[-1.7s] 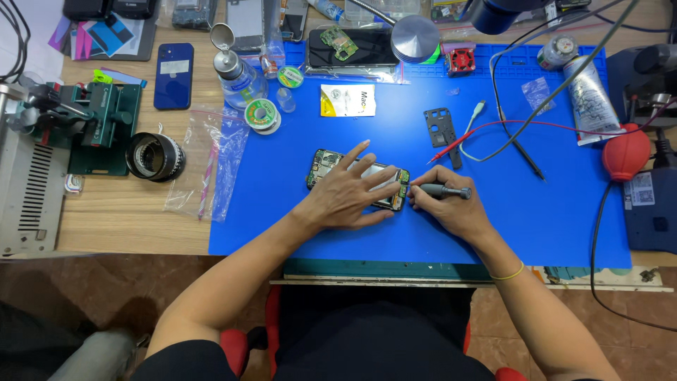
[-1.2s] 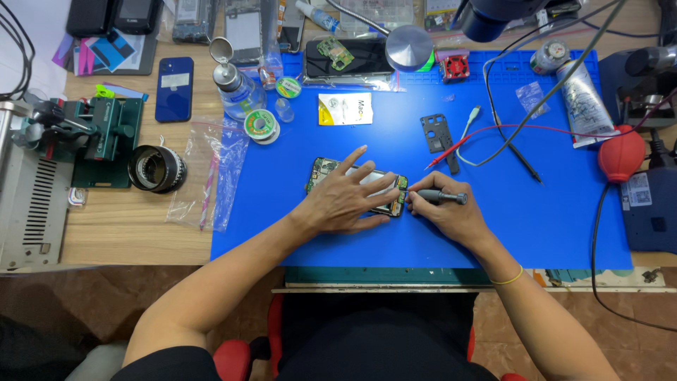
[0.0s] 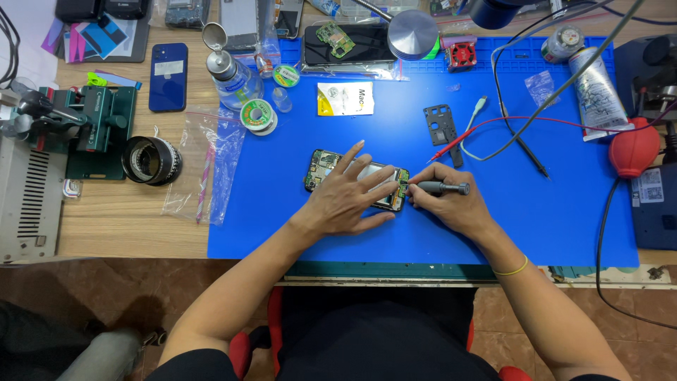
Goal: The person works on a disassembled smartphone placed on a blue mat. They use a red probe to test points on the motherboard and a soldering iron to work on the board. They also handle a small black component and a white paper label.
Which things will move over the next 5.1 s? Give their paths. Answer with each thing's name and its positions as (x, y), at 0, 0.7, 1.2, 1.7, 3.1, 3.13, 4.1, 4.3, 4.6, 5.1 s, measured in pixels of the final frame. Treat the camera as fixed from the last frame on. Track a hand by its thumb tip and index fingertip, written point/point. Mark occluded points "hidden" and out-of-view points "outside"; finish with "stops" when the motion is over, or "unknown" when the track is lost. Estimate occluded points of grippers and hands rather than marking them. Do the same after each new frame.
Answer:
grey precision screwdriver: (439, 187) (439, 187) (440, 189) (438, 188) (438, 168) stops
right hand: (411, 188)/(411, 181) (409, 187)/(410, 181) (410, 188)/(411, 182) (408, 188)/(410, 181) (416, 165)/(410, 168) (415, 165)/(410, 169) (417, 166)/(412, 169) (419, 164)/(412, 166) stops

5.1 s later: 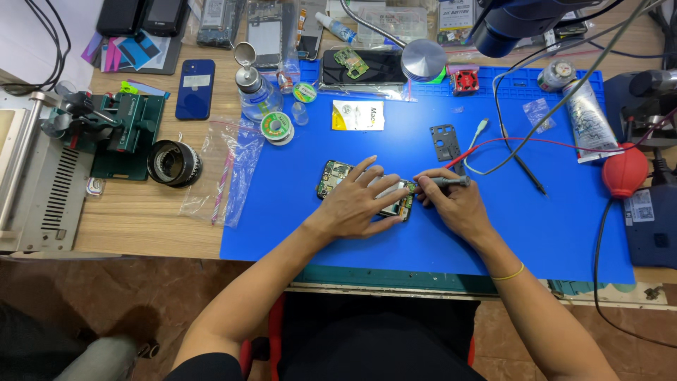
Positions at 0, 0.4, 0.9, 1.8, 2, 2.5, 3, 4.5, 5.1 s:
grey precision screwdriver: (441, 182) (443, 180) (441, 181) (455, 193) (450, 209) (460, 199) stops
narrow black plastic phone cover piece: (457, 167) (457, 167) (457, 167) (457, 167) (457, 167) (459, 171) (489, 215) (415, 160) (431, 165)
left hand: (403, 218)/(404, 191) (406, 214)/(403, 190) (407, 214)/(402, 188) (404, 219)/(400, 191) (401, 217)/(397, 190) (400, 217)/(395, 192) (400, 217)/(390, 191) (393, 186)/(392, 174) (397, 186)/(399, 176)
right hand: (421, 178)/(416, 178) (422, 177)/(417, 178) (419, 178)/(415, 177) (431, 188)/(429, 196) (436, 207)/(465, 224) (450, 174)/(468, 174) (485, 218)/(481, 212) (425, 165)/(414, 164) (435, 178)/(433, 174)

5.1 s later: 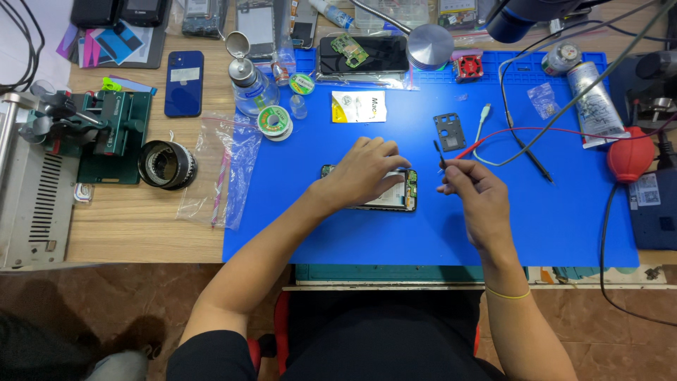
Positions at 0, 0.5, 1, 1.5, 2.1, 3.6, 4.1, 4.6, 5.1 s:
grey precision screwdriver: (474, 185) (488, 185) (456, 167) (447, 172) (447, 170) (494, 175) stops
narrow black plastic phone cover piece: (440, 157) (431, 174) (431, 174) (431, 174) hidden (428, 180) (416, 190) stops
right hand: (445, 170)/(442, 165) (480, 186)/(492, 182) (436, 171)/(444, 160) (426, 172)/(447, 166) (425, 169)/(446, 163) (431, 195)/(435, 187) (418, 195)/(422, 186) (414, 193)/(417, 188) (413, 193)/(417, 188)

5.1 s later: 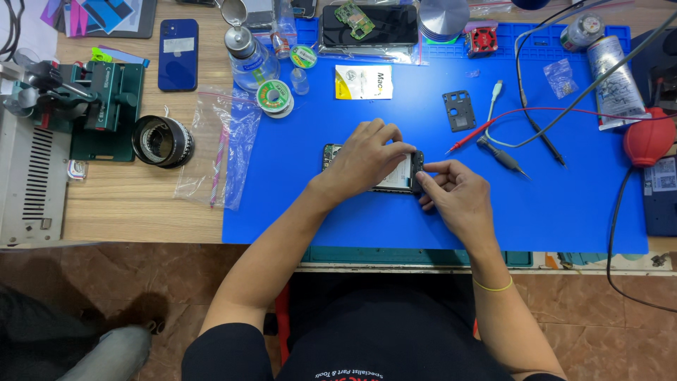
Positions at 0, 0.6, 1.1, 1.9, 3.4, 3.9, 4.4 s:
left hand: (404, 153)/(409, 151) (404, 154)/(409, 150) (406, 154)/(406, 150) (400, 172)/(413, 175) (405, 177)/(411, 179) (401, 184)/(409, 181) (409, 197)/(418, 180)
right hand: (419, 174)/(423, 169) (420, 175)/(424, 168) (419, 183)/(419, 154) (427, 191)/(427, 163) (426, 202)/(418, 190) (431, 165)/(420, 157) (440, 166)/(434, 156)

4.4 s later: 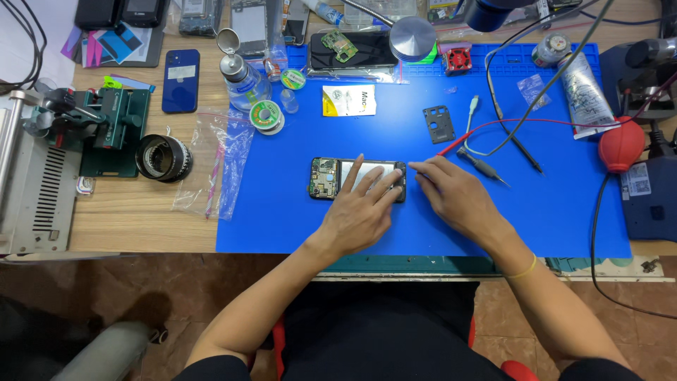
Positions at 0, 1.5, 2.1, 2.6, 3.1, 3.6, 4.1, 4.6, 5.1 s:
grey precision screwdriver: (482, 166) (431, 162) (432, 161) (429, 161) (428, 160) (430, 158) (431, 156) (424, 146) (416, 134)
left hand: (390, 206)/(398, 190) (398, 210)/(399, 187) (399, 209)/(399, 188) (400, 210)/(400, 189) (400, 210)/(400, 189) (402, 194)/(396, 172) (416, 208)/(396, 173) stops
right hand: (419, 177)/(413, 168) (412, 164)/(421, 157) (413, 164)/(422, 157) (412, 163)/(419, 156) (412, 162)/(420, 154) (413, 161)/(419, 152) (415, 159)/(421, 151) (409, 152)/(414, 144) (398, 141)/(403, 130)

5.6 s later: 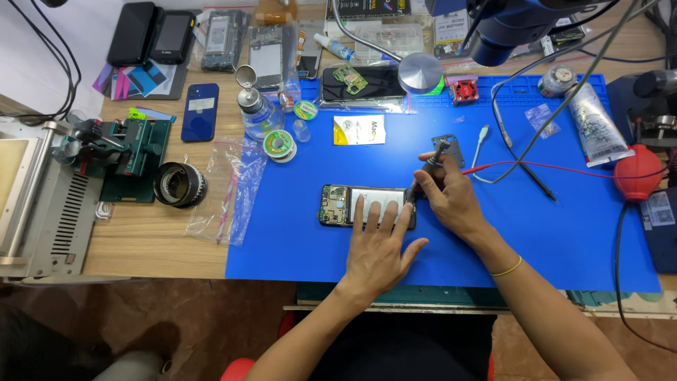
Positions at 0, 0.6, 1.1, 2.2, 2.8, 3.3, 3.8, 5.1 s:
left hand: (430, 240)/(410, 207) (429, 239)/(409, 207) (428, 240)/(409, 207) (423, 237)/(413, 206) (416, 223)/(411, 196) (419, 229)/(410, 197) (419, 229)/(411, 197) (382, 171)/(383, 163)

